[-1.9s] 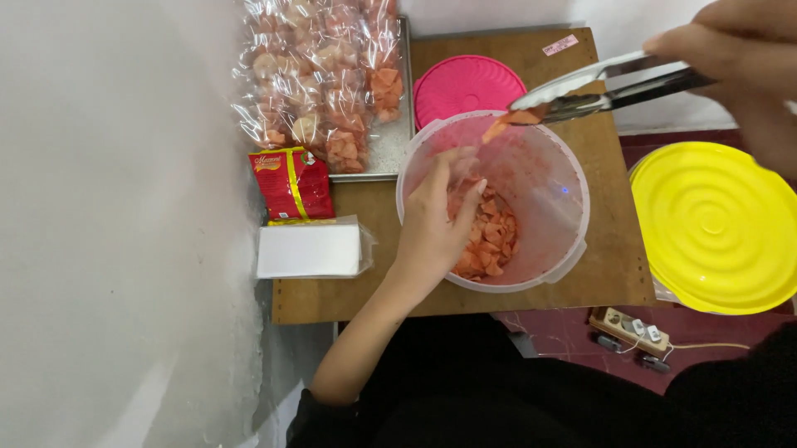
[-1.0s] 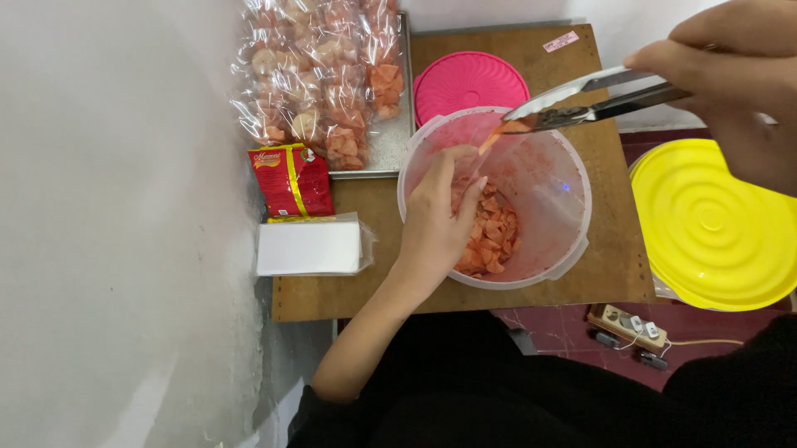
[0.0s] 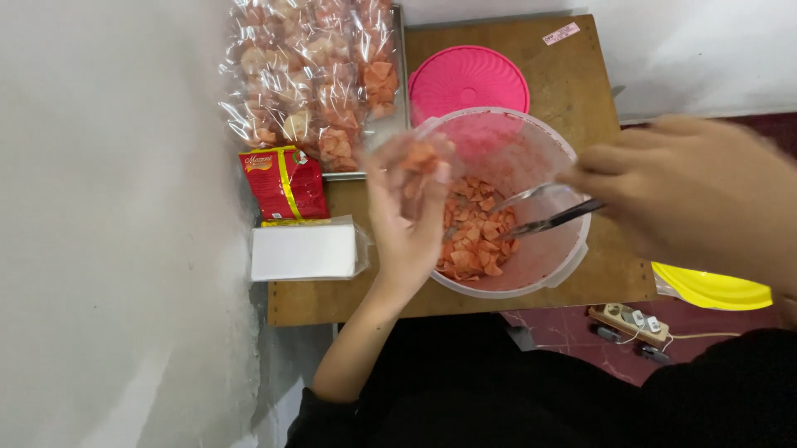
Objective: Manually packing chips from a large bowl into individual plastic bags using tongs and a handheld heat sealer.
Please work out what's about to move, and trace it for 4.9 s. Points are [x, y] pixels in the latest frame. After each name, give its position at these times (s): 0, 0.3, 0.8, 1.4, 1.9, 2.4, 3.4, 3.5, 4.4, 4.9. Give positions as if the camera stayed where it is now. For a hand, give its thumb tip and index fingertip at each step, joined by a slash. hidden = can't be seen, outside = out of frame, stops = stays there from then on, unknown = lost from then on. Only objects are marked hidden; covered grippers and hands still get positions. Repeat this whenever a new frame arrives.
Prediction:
metal tongs: [554, 209] [495, 209] hidden hidden hidden hidden hidden [500, 221] [518, 215] [517, 210]
small clear plastic bag of chips: [418, 164] [441, 162] stops
left hand: [446, 167]/[415, 130] [460, 174]/[440, 134] [456, 175]/[431, 136] stops
right hand: [610, 206]/[587, 198] [542, 195]/[517, 192] [485, 196]/[481, 200] [490, 186]/[482, 193] [524, 192]/[519, 201] [523, 197]/[519, 207] [520, 196]/[520, 205] [519, 193]/[519, 204] [525, 194]/[533, 205] [511, 193]/[517, 207]

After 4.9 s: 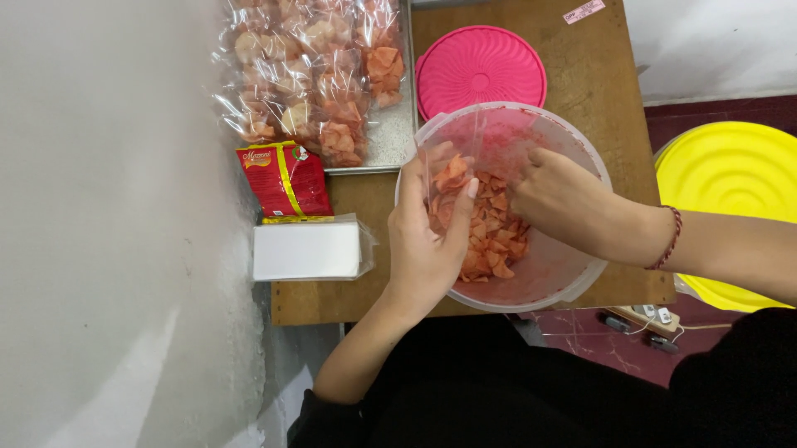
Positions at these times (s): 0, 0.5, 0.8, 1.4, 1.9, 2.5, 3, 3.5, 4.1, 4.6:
metal tongs: [534, 214] [533, 209] [607, 163] [615, 90] [605, 109] [525, 214] [508, 221] [509, 217] [522, 217] [542, 201]
small clear plastic bag of chips: [451, 173] [452, 173] [456, 172] [463, 172] [467, 175] [460, 173] stops
left hand: [470, 183]/[445, 142] [471, 186]/[447, 146] [474, 187]/[452, 148] [478, 183]/[467, 148] [483, 188]/[476, 153] [478, 179]/[466, 148] stops
right hand: [527, 194]/[533, 208] [574, 185]/[554, 191] [695, 123]/[642, 130] [680, 72]/[649, 55] [673, 89]/[627, 59] [581, 209]/[552, 200] [543, 205]/[525, 201] [554, 201]/[540, 201] [557, 210]/[544, 203] [609, 187]/[571, 189]

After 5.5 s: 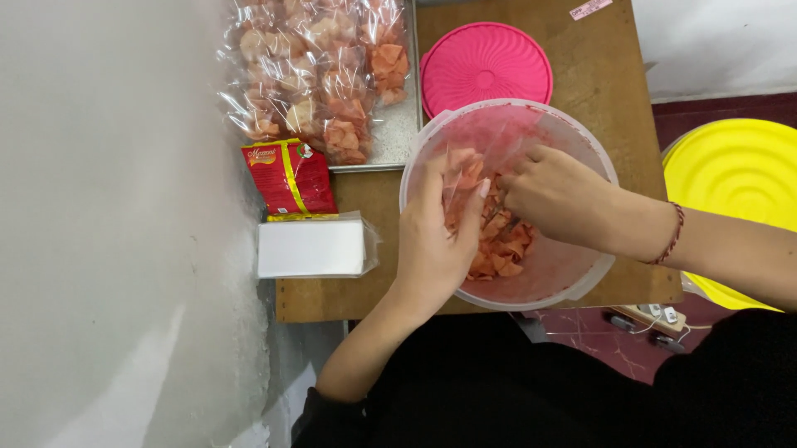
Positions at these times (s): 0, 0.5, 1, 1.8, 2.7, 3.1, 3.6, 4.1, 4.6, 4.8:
metal tongs: [506, 224] [518, 227] [519, 216] [633, 115] [625, 114] [617, 119] [512, 215] [490, 228] [493, 225] [509, 211]
small clear plastic bag of chips: [463, 172] [465, 176] [463, 177] [472, 183] [478, 183] [475, 179] [464, 174] stops
left hand: [484, 187]/[472, 155] [485, 187]/[473, 155] [481, 190]/[470, 157] [485, 191]/[482, 165] [489, 195]/[491, 166] [486, 191]/[480, 156] [479, 184]/[467, 150] stops
right hand: [534, 198]/[528, 207] [547, 206]/[536, 209] [565, 199]/[537, 203] [716, 132]/[703, 71] [758, 95]/[665, 85] [722, 105]/[642, 84] [567, 213]/[529, 195] [517, 203]/[509, 209] [520, 202]/[517, 211] [560, 188]/[536, 192]

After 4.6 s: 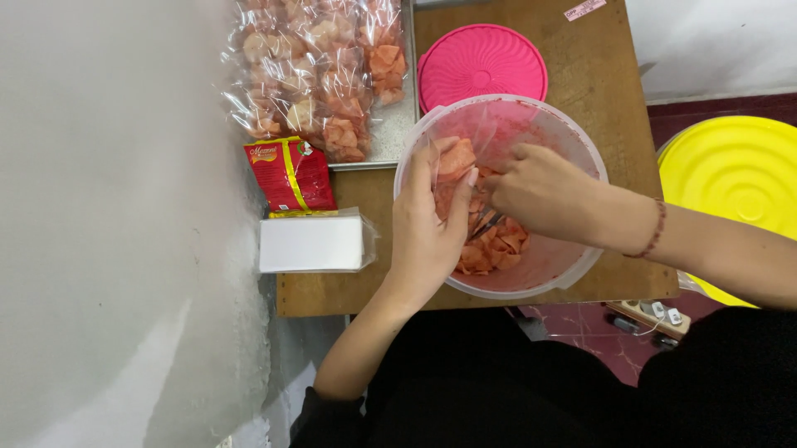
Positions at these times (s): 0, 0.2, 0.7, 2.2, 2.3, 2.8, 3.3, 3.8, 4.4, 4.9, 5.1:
metal tongs: [488, 219] [503, 204] [518, 206] [610, 106] [604, 102] [615, 143] [475, 207] stops
small clear plastic bag of chips: [453, 164] [453, 164] [454, 165] [456, 165] [458, 165] [441, 164] stops
left hand: [470, 171]/[453, 137] [468, 173]/[453, 140] [468, 176]/[455, 141] [469, 175]/[461, 143] [470, 176]/[463, 144] [459, 175]/[444, 141] [461, 167]/[434, 137] [461, 169]/[437, 137] [457, 170]/[432, 138] stops
right hand: [515, 196]/[512, 205] [553, 181]/[529, 186] [568, 188]/[528, 191] [680, 123]/[658, 68] [682, 106]/[637, 76] [664, 154]/[627, 106] [502, 187]/[493, 190] [490, 202]/[485, 192] [509, 183]/[503, 188] [489, 184]/[480, 192] [484, 189]/[478, 199]

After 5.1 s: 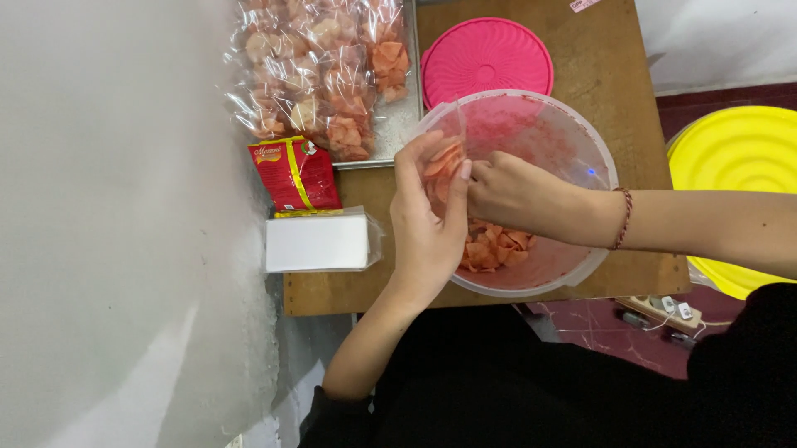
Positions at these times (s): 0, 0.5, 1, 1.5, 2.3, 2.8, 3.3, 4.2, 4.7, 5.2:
metal tongs: [480, 199] [481, 200] [627, 116] [622, 93] [517, 206] hidden hidden [496, 179] [650, 74] [614, 95]
small clear plastic bag of chips: [445, 161] [441, 164] [459, 166] [465, 168] [435, 161] [436, 159] [439, 160] [434, 161] [463, 170] [466, 170]
left hand: [461, 168]/[434, 134] [462, 168]/[436, 135] [474, 174]/[463, 146] [479, 177]/[472, 145] [455, 170]/[431, 139] [456, 165]/[424, 133] [456, 165]/[427, 133] [455, 168]/[431, 136] [479, 173]/[469, 144] [483, 177]/[476, 142]
right hand: [490, 186]/[484, 197] [518, 184]/[509, 192] [703, 127]/[660, 86] [698, 105]/[651, 72] [580, 198]/[529, 184] [501, 185]/[489, 186] [498, 188]/[493, 191] [558, 172]/[525, 172] [734, 96]/[683, 30] [695, 102]/[638, 54]

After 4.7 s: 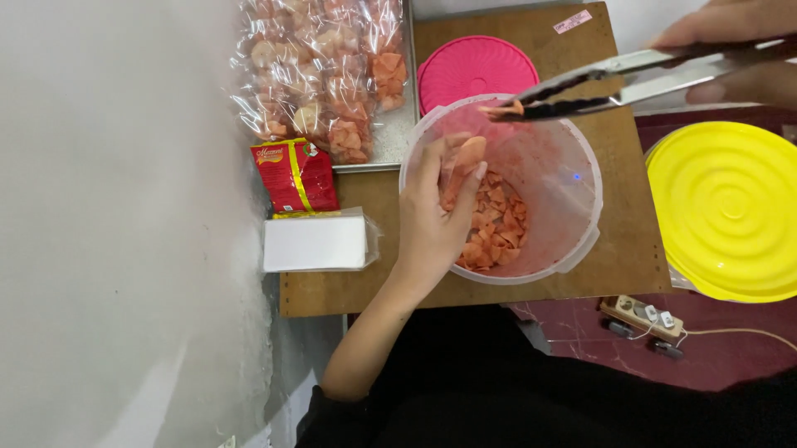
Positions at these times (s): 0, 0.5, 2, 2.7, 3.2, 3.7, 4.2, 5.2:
metal tongs: [629, 82] [598, 97] [554, 168] hidden hidden [521, 222] [530, 222] [636, 170]
small clear plastic bag of chips: [463, 164] [465, 165] [448, 161] stops
left hand: [478, 167]/[469, 141] [481, 172]/[475, 139] [468, 168]/[447, 138] [466, 167]/[446, 136] stops
right hand: [701, 101]/[655, 45] [668, 103]/[618, 62] [607, 167]/[554, 149] [525, 186]/[518, 193] [518, 179]/[514, 186] [538, 189]/[535, 200] [547, 196]/[541, 201] [656, 109]/[643, 133]

